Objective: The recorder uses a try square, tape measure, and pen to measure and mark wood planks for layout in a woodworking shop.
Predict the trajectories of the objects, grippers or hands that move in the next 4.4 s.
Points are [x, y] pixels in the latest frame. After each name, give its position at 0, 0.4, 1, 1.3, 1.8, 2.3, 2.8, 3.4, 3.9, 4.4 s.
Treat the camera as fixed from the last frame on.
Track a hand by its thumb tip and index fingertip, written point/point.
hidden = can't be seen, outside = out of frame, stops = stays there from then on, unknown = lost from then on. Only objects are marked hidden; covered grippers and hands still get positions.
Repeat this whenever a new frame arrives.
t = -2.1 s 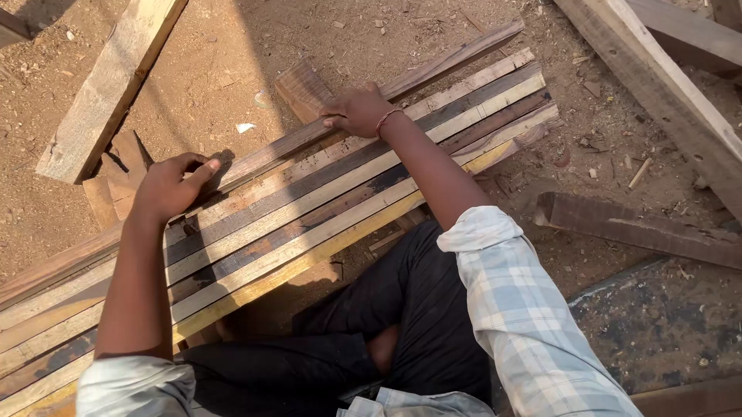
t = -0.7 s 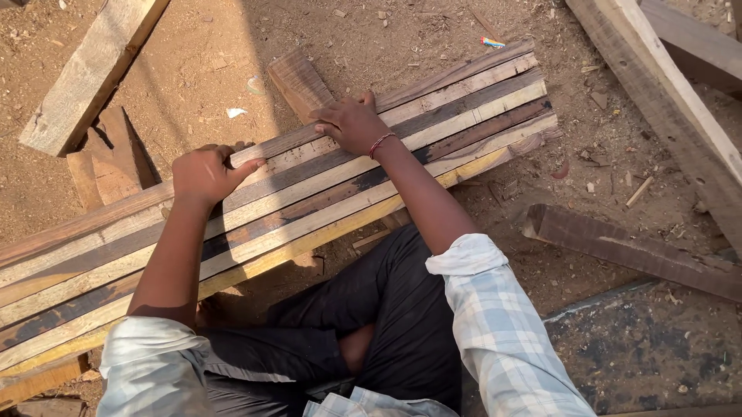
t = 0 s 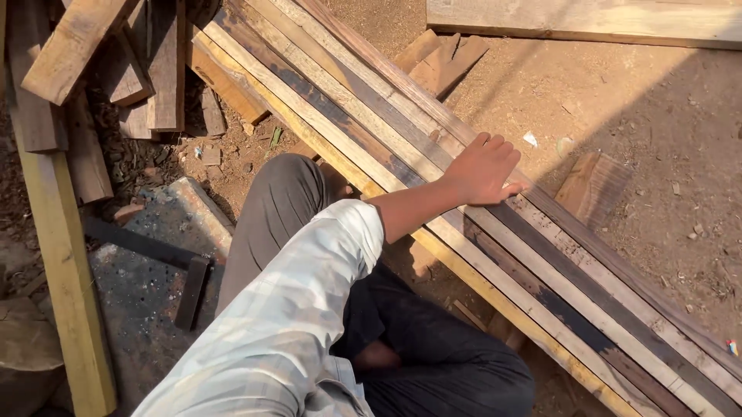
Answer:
brown wood strip: [473, 140] [488, 152] [490, 151] [488, 151] [497, 152] [474, 133] [480, 123] [484, 115] [481, 121] [481, 131]
left hand: [522, 186]/[506, 161] [531, 183]/[507, 162] [528, 169]/[507, 151] [525, 165]/[502, 149] [540, 170]/[514, 154] [499, 148]/[482, 136] [498, 141]/[481, 131] [501, 135]/[492, 122] [502, 140]/[491, 125] [518, 158]/[489, 144]

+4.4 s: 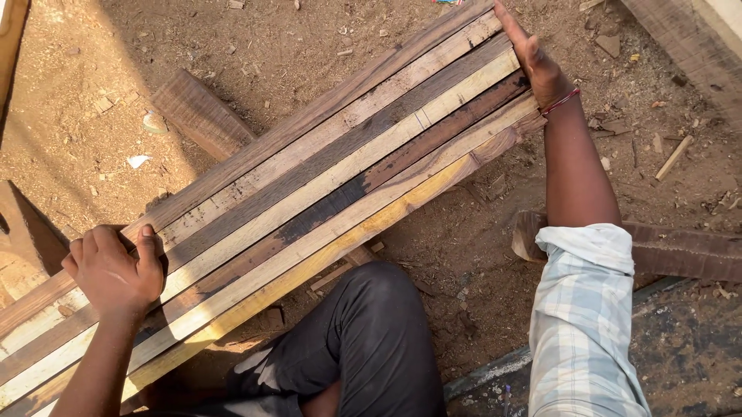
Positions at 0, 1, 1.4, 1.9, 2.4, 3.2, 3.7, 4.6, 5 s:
brown wood strip: [130, 235] [147, 227] stops
wood strip with peeling black paint: [9, 46] [9, 46] [9, 46] outside outside [63, 293] [56, 244] [103, 266] [127, 238]
left hand: [146, 231]/[127, 256] [167, 210]/[118, 197] [175, 206]/[122, 194] unknown
right hand: [539, 43]/[501, 4] [199, 204]/[182, 143] [184, 206]/[165, 163] [170, 223]/[149, 176] [164, 230]/[145, 178] [138, 146]/[82, 45] [168, 92]/[138, 85] [155, 218]/[141, 213] [171, 189]/[161, 166]

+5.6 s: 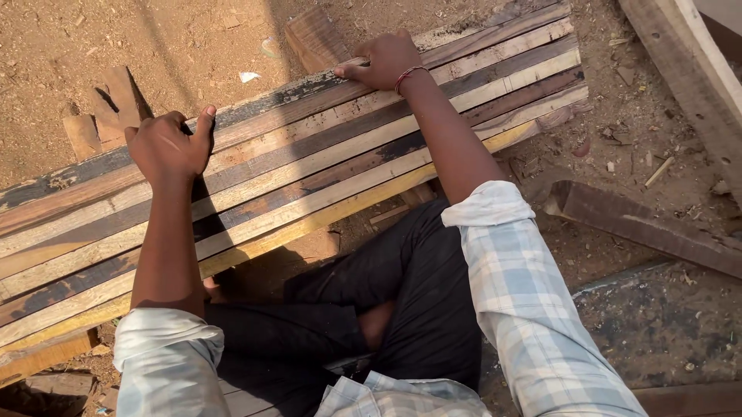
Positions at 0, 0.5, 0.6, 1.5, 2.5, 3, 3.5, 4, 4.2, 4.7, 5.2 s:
wood strip with peeling black paint: [241, 114] [218, 138] [221, 134] [242, 111] [243, 97] [219, 106] [246, 99] [256, 98] [253, 99] [255, 106] [256, 110]
left hand: [216, 110]/[188, 139] [200, 133]/[177, 158] [201, 133]/[177, 155] [230, 122]/[188, 126] [214, 107]/[181, 116] [180, 117]/[160, 117] [394, 67]/[355, 43] [400, 62]/[357, 57] [400, 63]/[356, 57] [393, 70]/[350, 54] [398, 67]/[354, 62]
right hand: [336, 75]/[361, 59] [328, 88]/[347, 79] [334, 88]/[350, 79] [335, 66]/[371, 51] [556, 3]/outside [574, 10]/outside [565, 11]/outside [609, 3]/outside [617, 42]/[584, 28] [602, 69]/[566, 59] outside

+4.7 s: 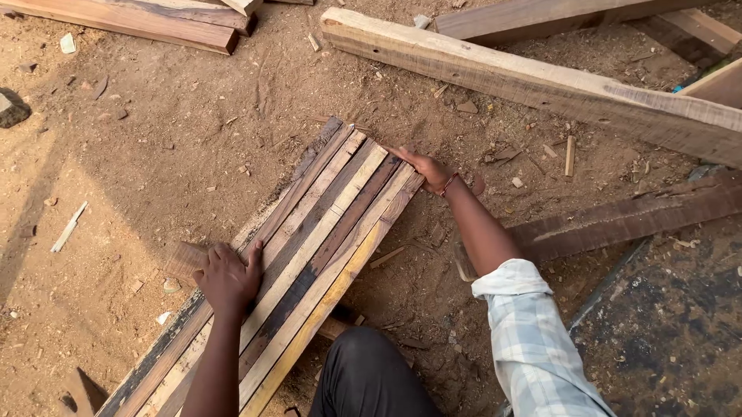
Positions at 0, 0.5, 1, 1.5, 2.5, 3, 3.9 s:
wood strip with peeling black paint: [158, 350] [155, 355] [146, 347] [146, 347] [144, 342] [150, 336] [142, 327]
left hand: [255, 246]/[224, 252] [255, 245]/[228, 257] [257, 241]/[226, 249] [259, 239]/[230, 252] [259, 237]/[230, 247] [260, 235]/[224, 240] [263, 232]/[230, 241]
right hand: [403, 145]/[385, 146] [361, 99]/[346, 97] [353, 101]/[343, 103] [351, 65]/[342, 81] [359, 58]/[358, 50] unknown

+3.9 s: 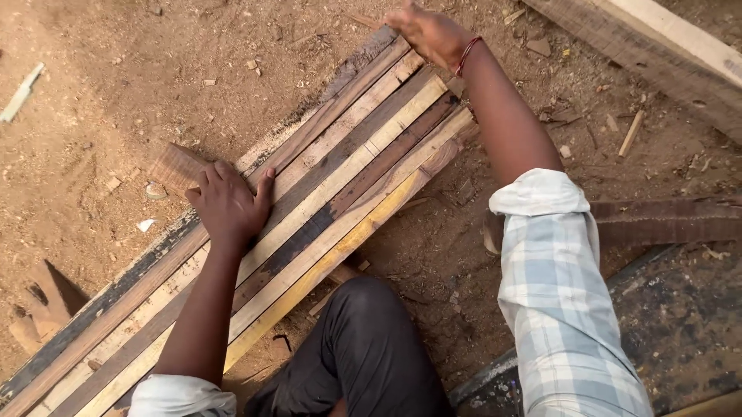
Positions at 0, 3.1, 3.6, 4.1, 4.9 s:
wood strip with peeling black paint: [137, 266] [147, 273] [147, 278] [149, 281] [142, 286]
left hand: [271, 173]/[233, 179] [275, 167]/[235, 167] [271, 170]/[235, 170] [272, 176]/[239, 179] [257, 199]/[211, 185]

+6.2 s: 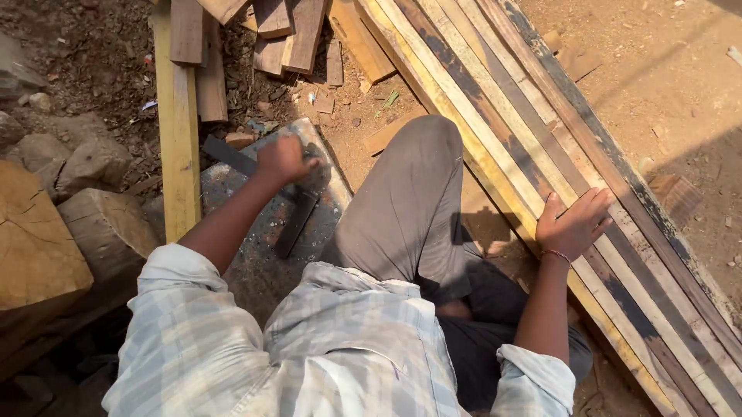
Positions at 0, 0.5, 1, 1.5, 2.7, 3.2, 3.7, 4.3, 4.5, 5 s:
try square: [284, 191] [293, 176] outside outside outside outside outside outside outside outside
left hand: [320, 164]/[293, 148] [311, 221]/[295, 213] [655, 311]/[719, 279] outside outside outside outside outside outside outside
right hand: [550, 196]/[596, 190] [551, 178]/[590, 168] [713, 306]/[672, 251] outside outside outside outside outside outside outside

